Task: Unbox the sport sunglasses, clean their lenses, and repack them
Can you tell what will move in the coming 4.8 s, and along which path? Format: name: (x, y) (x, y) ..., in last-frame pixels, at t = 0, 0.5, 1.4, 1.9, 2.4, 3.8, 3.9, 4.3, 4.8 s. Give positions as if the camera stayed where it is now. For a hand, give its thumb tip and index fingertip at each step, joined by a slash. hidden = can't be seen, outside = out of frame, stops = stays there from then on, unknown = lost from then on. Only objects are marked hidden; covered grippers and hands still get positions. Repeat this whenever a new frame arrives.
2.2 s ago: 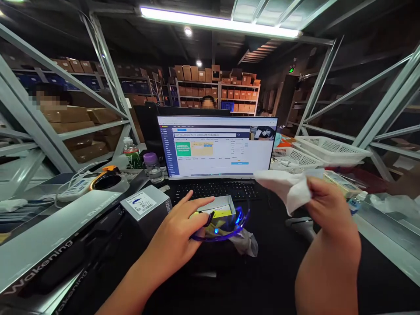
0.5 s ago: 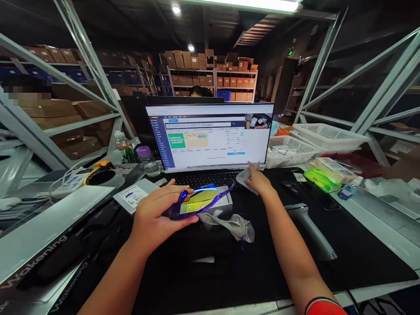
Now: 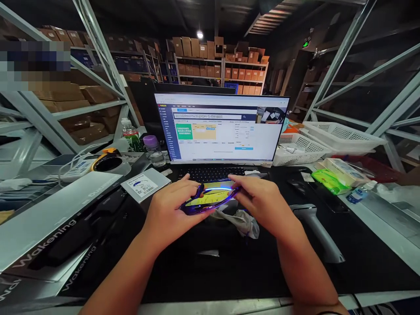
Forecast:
purple sport sunglasses: (210, 197) (266, 153) (276, 149) (252, 157) (250, 168) (252, 173) (252, 174) (246, 178) (239, 186)
white protective lens strip: hidden hidden (248, 208) (199, 199) (205, 220) (211, 223) (210, 224) (215, 227) (210, 235)
left hand: (211, 204)/(205, 196) (214, 187)/(215, 187) (231, 203)/(227, 203) (204, 198)/(206, 196) (208, 209)/(207, 212) (209, 214)/(208, 214) (209, 215)/(208, 214) (205, 211)/(208, 209) (203, 209)/(207, 205)
right hand: (235, 193)/(225, 181) (285, 170)/(283, 176) (300, 176)/(293, 179) (283, 189)/(278, 188) (285, 202)/(280, 199) (285, 202)/(281, 201) (283, 203)/(280, 202) (278, 201)/(276, 200) (267, 205)/(265, 207)

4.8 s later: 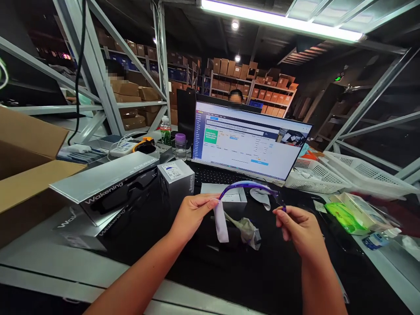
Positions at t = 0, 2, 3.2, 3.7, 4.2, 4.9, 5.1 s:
purple sport sunglasses: (253, 189) (276, 188) (254, 245) (245, 278) (224, 303) (229, 248) (224, 243)
white protective lens strip: (221, 222) (273, 191) (248, 255) (249, 285) (228, 289) (217, 232) (210, 226)
gray drawstring pouch: (247, 232) hidden (203, 216) (208, 220) (208, 218) (208, 207) (208, 206)
right hand: (275, 211)/(272, 215) (293, 194)/(289, 198) (282, 267)/(277, 265) (258, 306)/(252, 302) outside (238, 262)/(232, 263) (227, 258)/(223, 260)

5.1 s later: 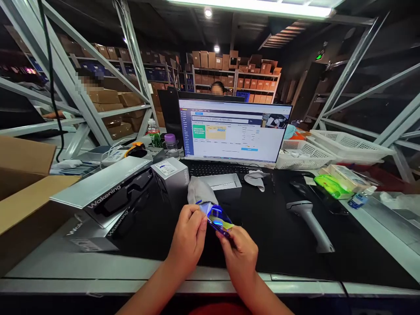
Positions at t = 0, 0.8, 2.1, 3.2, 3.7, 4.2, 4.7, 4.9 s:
purple sport sunglasses: (220, 220) (220, 205) (210, 210) hidden hidden hidden hidden hidden
gray drawstring pouch: (201, 192) (198, 185) (202, 195) (232, 213) (234, 203) (228, 208) (243, 176) (223, 188)
black zippered glasses case: (209, 219) (209, 219) (209, 219) (209, 219) (209, 219) (209, 219) (212, 227) (214, 231)
left hand: (201, 216)/(205, 224) (207, 201)/(207, 211) (203, 215)/(204, 221) (202, 270)/(198, 279) (241, 274)/(242, 276) (222, 209)/(222, 214) (203, 243)/(206, 224) (203, 230)/(207, 229)
right hand: (224, 232)/(221, 235) (224, 214)/(226, 224) (214, 217)/(209, 212) (280, 189)/(282, 197) (227, 214)/(228, 186) (225, 221)/(224, 204) (237, 186)/(245, 172) (211, 202)/(216, 183)

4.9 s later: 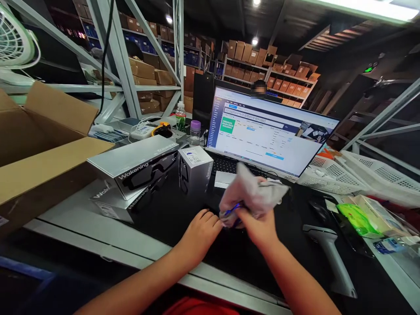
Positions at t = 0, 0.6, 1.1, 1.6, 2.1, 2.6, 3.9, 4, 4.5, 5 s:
gray drawstring pouch: (253, 194) (222, 227) (238, 224) (240, 217) (244, 218) hidden hidden hidden hidden hidden
black zippered glasses case: (226, 233) (224, 239) (235, 238) (232, 225) (239, 228) (243, 225) (254, 207) (253, 210) (253, 223) (253, 221)
left hand: (216, 228)/(221, 229) (210, 242)/(219, 222) (215, 239)/(226, 215) (216, 235)/(236, 207) (233, 246)/(245, 203) (228, 231)/(240, 207) (249, 237)/(240, 198) (245, 231)/(244, 203) (245, 244)/(251, 214) (230, 239)/(247, 199)
right hand: (238, 205)/(246, 186) (230, 240)/(213, 220) (251, 263)/(247, 237) (246, 250)/(232, 223) (251, 241)/(245, 225) (265, 244)/(262, 224) (278, 225)/(264, 229) (267, 226)/(255, 232) (264, 229)/(257, 245) (283, 181)/(276, 191)

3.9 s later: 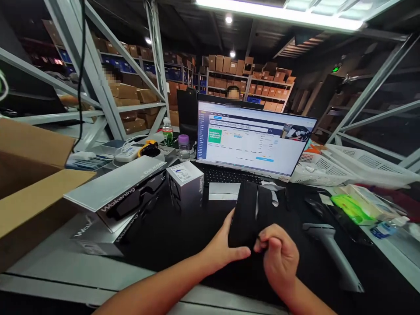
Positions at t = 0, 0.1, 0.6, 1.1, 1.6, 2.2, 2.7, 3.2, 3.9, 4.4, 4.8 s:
black zippered glasses case: (251, 217) (250, 220) (252, 234) (253, 231) (259, 242) (254, 238) (256, 233) (287, 219) (253, 234) (237, 229) (237, 229)
silver inner box tray: (224, 192) (224, 192) (224, 192) (224, 192) (224, 192) (224, 192) (224, 192) (233, 193) (228, 241) (238, 235) (238, 236)
left hand: (249, 251)/(237, 208) (245, 244)/(241, 213) (246, 259)/(250, 223) (231, 255)/(243, 208) (241, 267)/(251, 218) (232, 255)/(251, 220) (230, 244)/(252, 216) (222, 205)/(227, 204) (230, 254)/(228, 256) (225, 232)/(212, 207) (203, 184)/(192, 166)
right hand: (276, 233)/(263, 240) (265, 237)/(254, 245) (262, 240)/(258, 258) (275, 186)/(271, 197) (290, 204)/(281, 214) (267, 194)/(264, 208) (262, 244)/(264, 202) (311, 208)/(310, 200) (267, 220)/(278, 208) (262, 224)/(265, 218) (271, 236)/(266, 226)

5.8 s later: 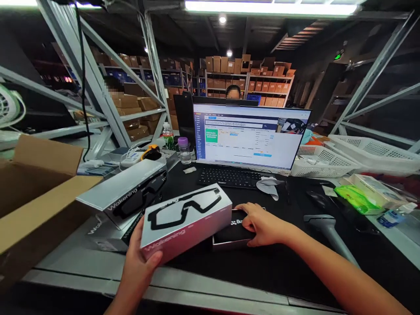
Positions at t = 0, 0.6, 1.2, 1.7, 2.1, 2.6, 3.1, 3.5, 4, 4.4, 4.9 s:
black zippered glasses case: (236, 227) (284, 226) (265, 249) (265, 250) (275, 251) (267, 248) (269, 249) hidden hidden hidden hidden
silver inner box tray: (236, 236) (278, 240) (270, 254) (272, 254) (276, 255) (275, 253) (271, 253) hidden hidden hidden hidden
silver box sleeve with sunglasses print: (186, 222) (196, 236) (205, 251) (205, 252) (206, 251) (207, 249) (211, 249) (205, 248) (209, 207) (190, 191) (197, 182)
silver Wakening sunglasses box: (126, 190) (126, 190) (126, 190) (126, 190) (126, 190) (126, 190) (126, 190) (126, 190) (126, 190) (129, 189) (162, 206)
right hand: (253, 245)/(261, 234) (295, 260)/(315, 252) (269, 273)/(285, 270) (264, 251)/(272, 250) (292, 250)/(295, 225) (251, 253)/(254, 218) (274, 251)/(292, 227) (230, 265)/(246, 225) (227, 223)/(222, 192) (202, 196)/(199, 179) (207, 189)/(201, 184)

